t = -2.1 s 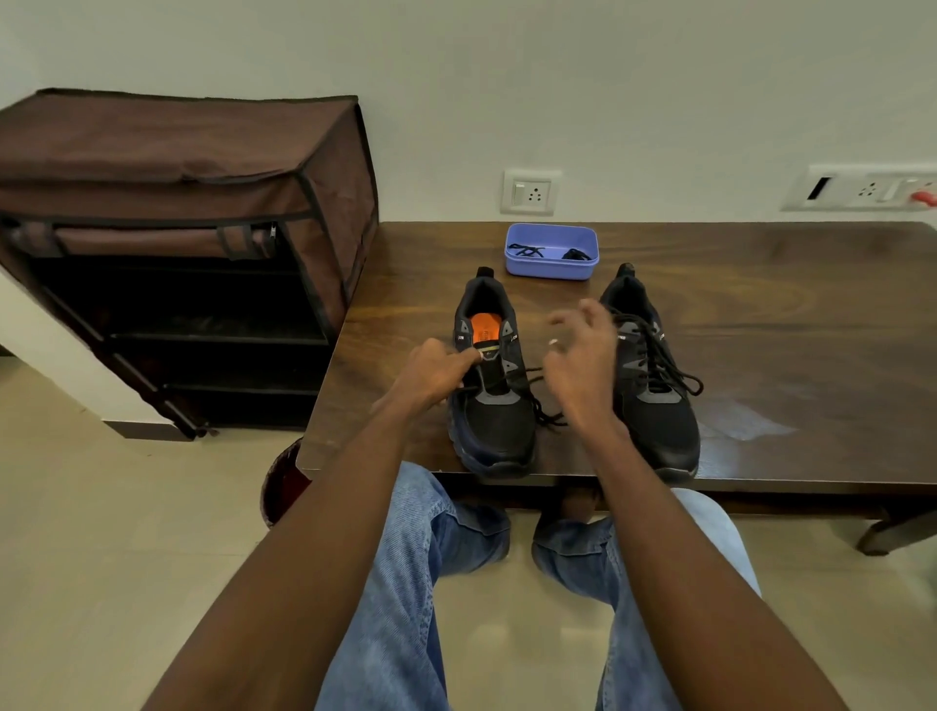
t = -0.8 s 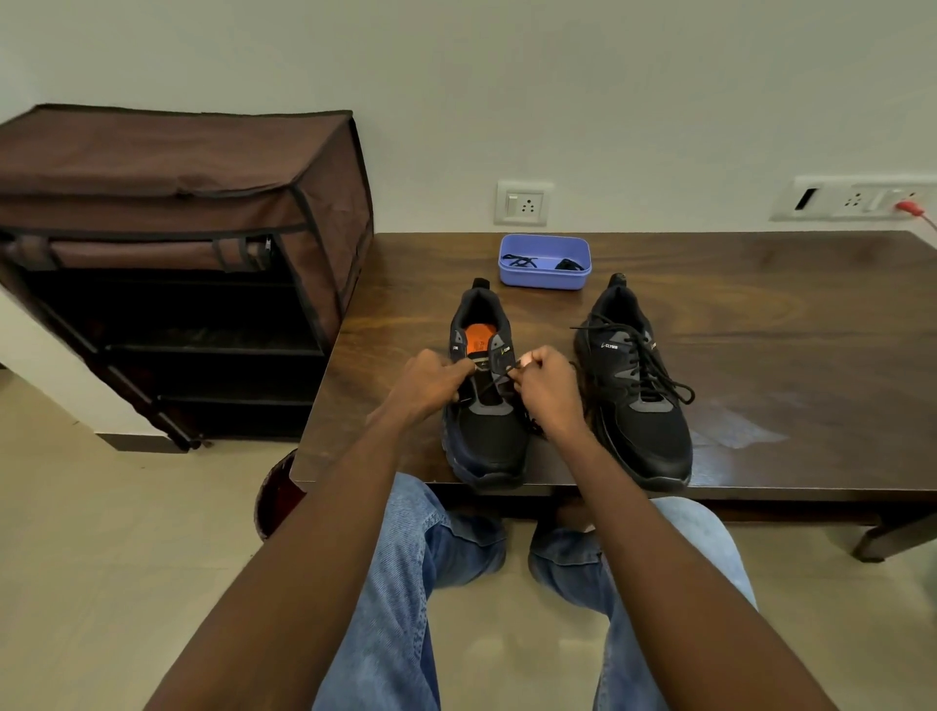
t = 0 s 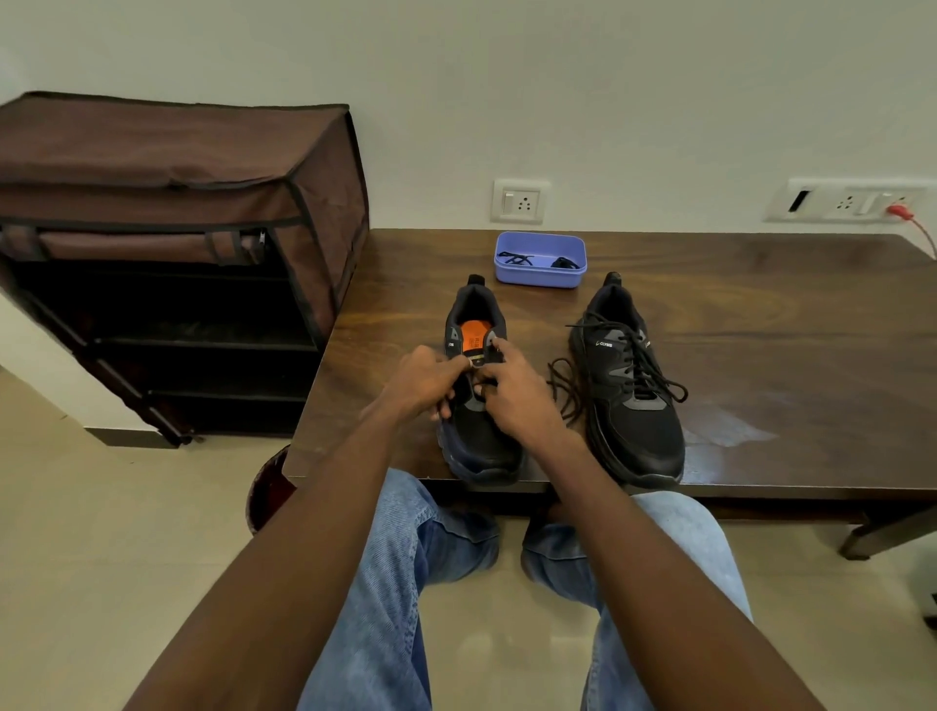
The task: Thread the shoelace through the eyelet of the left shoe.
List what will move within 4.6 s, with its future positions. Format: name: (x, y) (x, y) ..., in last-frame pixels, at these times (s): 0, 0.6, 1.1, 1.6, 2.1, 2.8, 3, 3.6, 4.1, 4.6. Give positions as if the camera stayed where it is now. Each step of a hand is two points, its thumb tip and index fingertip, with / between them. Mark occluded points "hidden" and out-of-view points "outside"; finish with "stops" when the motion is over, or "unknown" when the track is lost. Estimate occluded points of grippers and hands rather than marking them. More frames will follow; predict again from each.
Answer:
black shoelace: (561, 388) (565, 384) (562, 391) (562, 386) (526, 381) (536, 423) (533, 423) (523, 407) (488, 409) (493, 435)
left hand: (466, 362)/(457, 389) (466, 357)/(459, 389) (464, 358)/(461, 387) (464, 362)/(457, 391) (459, 361)/(454, 389) (505, 396)/(476, 404) (489, 396)/(480, 399) (466, 350)/(466, 360) (400, 317)/(412, 326) (481, 389)/(477, 398)
right hand: (479, 387)/(472, 386) (489, 379)/(481, 381) (498, 373)/(484, 375) (482, 385)/(479, 394) (535, 365)/(526, 361) (485, 355)/(507, 374) (481, 365)/(502, 373) (488, 364)/(501, 368) stops

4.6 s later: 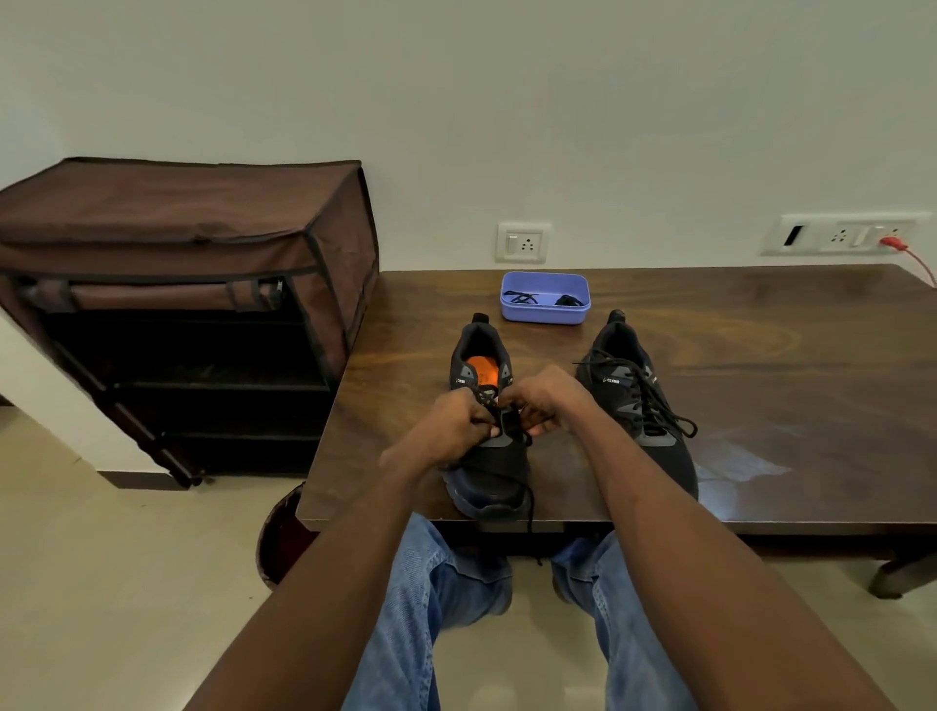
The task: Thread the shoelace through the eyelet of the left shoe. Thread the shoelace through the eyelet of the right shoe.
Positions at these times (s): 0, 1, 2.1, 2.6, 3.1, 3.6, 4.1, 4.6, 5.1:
black shoelace: (505, 475) (506, 474) (492, 439) (497, 416) (410, 375) (213, 399) (170, 446) (260, 501) hidden
left hand: (492, 429)/(488, 437) (492, 430)/(475, 442) (448, 383)/(455, 392) (500, 449)/(513, 436) (380, 371)/(381, 370) (222, 389)/(231, 388) (175, 437)/(192, 439) (243, 495)/(251, 495) (285, 453)/(301, 454)
right hand: (497, 400)/(513, 409) (497, 399)/(511, 407) (483, 425)/(490, 428) (483, 340)/(477, 335) (499, 366)/(491, 367) (420, 404)/(417, 409) (366, 461)/(362, 442) (369, 471)/(370, 463) (383, 452)/(384, 456)

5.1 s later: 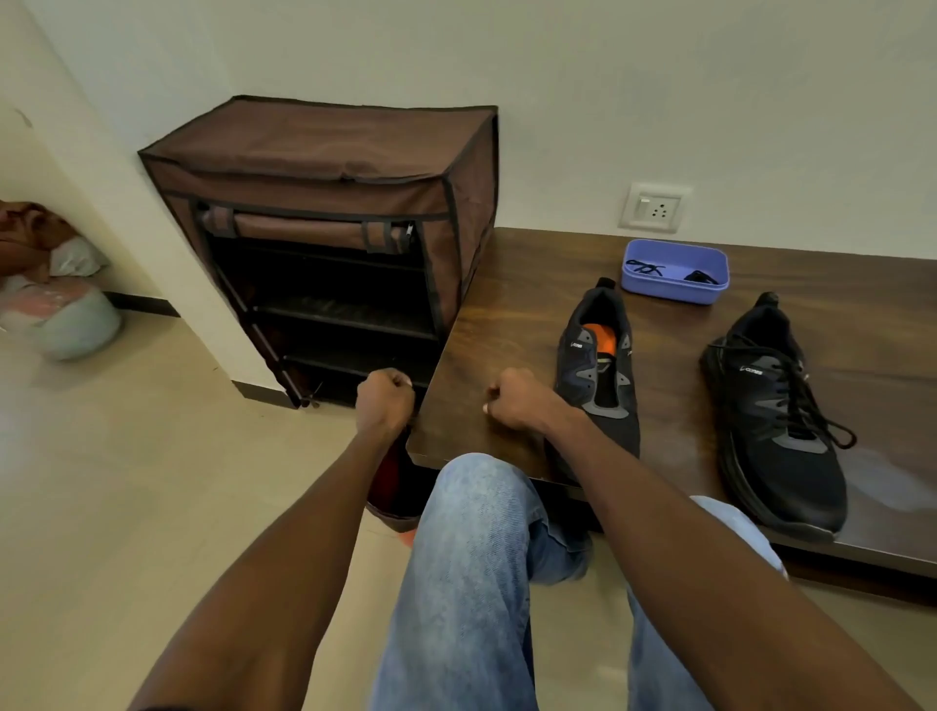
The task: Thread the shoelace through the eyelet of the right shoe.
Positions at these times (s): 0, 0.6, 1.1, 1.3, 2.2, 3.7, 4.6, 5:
black shoelace: (644, 268) (644, 268) (644, 268) (634, 270) (626, 292) (659, 414) (659, 406) (651, 358)
blue plastic tub: (675, 273) (675, 273) (671, 258) (669, 269) (665, 290) (683, 291) stops
left hand: (400, 389)/(414, 393) (630, 306)/(623, 289) (625, 283)/(609, 253) (622, 281)/(607, 256) (609, 281)/(593, 260) (606, 373)/(594, 387) (605, 357)/(606, 369) (575, 354)/(572, 361)
right hand: (491, 404)/(490, 408) (690, 298)/(683, 310) (655, 266)/(653, 269) (657, 283)/(652, 280) (653, 283)/(647, 292) (785, 355)/(777, 342) (693, 356)/(712, 340) (787, 365)/(788, 372)

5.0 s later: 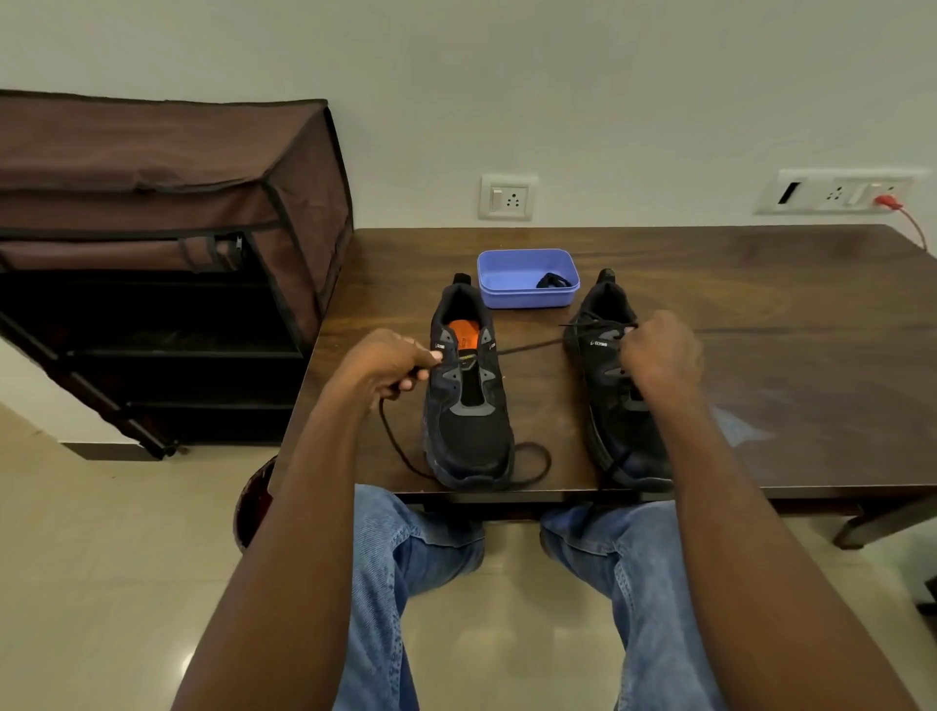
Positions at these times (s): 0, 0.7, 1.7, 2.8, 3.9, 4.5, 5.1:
black shoelace: (512, 349) (504, 359) (498, 365) (497, 392) (530, 427) (540, 402) (520, 403)
left hand: (437, 357)/(434, 365) (489, 358)/(489, 362) (487, 367)/(494, 366) (453, 394)/(476, 384) (476, 397)/(480, 408) (469, 432)/(459, 441) (489, 398)/(471, 409)
right hand: (626, 339)/(629, 345) (522, 365)/(531, 332) (501, 377)/(497, 366) (500, 388)/(507, 399) (489, 379)/(505, 386) (513, 367)/(544, 366) (558, 435)/(551, 411)

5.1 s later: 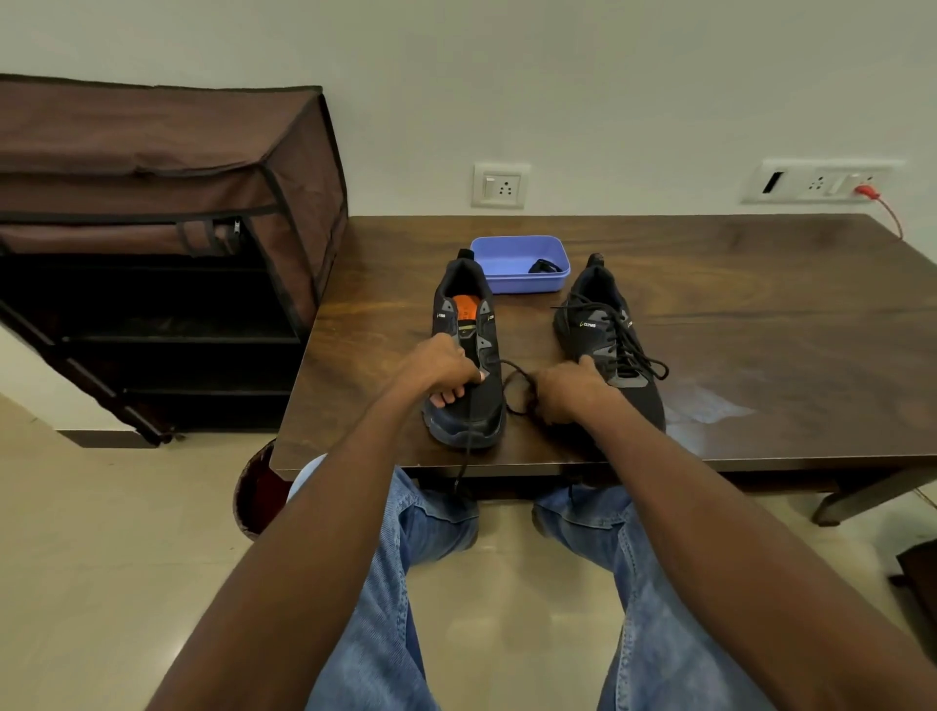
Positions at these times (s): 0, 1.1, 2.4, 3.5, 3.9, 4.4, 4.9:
black shoelace: (512, 381) (528, 422) (533, 416) (461, 383) (418, 381) (444, 362) (454, 356)
left hand: (482, 376)/(465, 386) (436, 551)/(418, 542) (505, 364)/(480, 375) (459, 343)/(465, 352) (458, 350)/(460, 367) (465, 346)/(466, 355) (465, 346)/(468, 355)
right hand: (548, 411)/(541, 389) (495, 333)/(516, 333) (491, 342)/(506, 352) (527, 304)/(517, 309) (472, 344)/(468, 350) (476, 357)/(470, 362) (472, 360)/(466, 352)

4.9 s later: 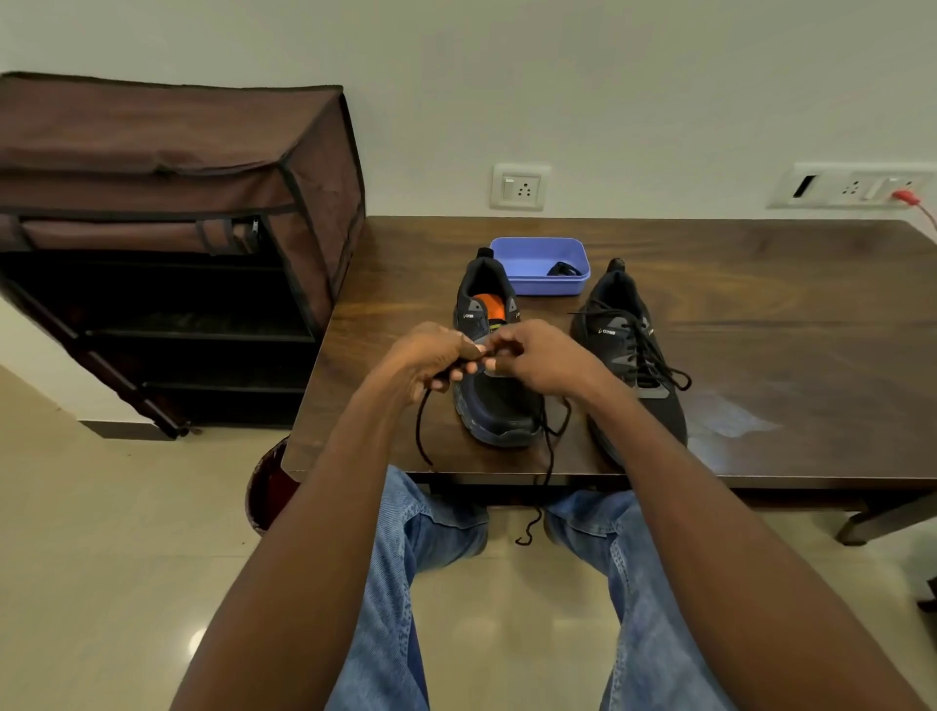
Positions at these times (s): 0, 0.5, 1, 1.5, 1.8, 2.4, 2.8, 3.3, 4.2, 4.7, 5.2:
black shoelace: (468, 361) (545, 419) (548, 426) (550, 432) (550, 433) (547, 435) (547, 435) (551, 436) (549, 435) (548, 439) (495, 385)
left hand: (480, 351)/(482, 360) (486, 354)/(489, 363) (479, 351)/(480, 355) (476, 348)/(475, 352) (472, 361)/(474, 364) (470, 365)/(471, 369) (467, 365)/(473, 369) (474, 366)/(474, 370) (471, 365)/(472, 371) (474, 369)/(468, 385) (435, 464)/(430, 470)
right hand: (487, 366)/(481, 357) (492, 366)/(485, 364) (492, 360)/(487, 355) (514, 355)/(505, 364) (513, 359)/(501, 371) (507, 365)/(496, 361) (495, 370)/(491, 371) (509, 367)/(500, 369) (511, 367)/(498, 377) (499, 343)/(518, 351) (492, 341)/(516, 351)

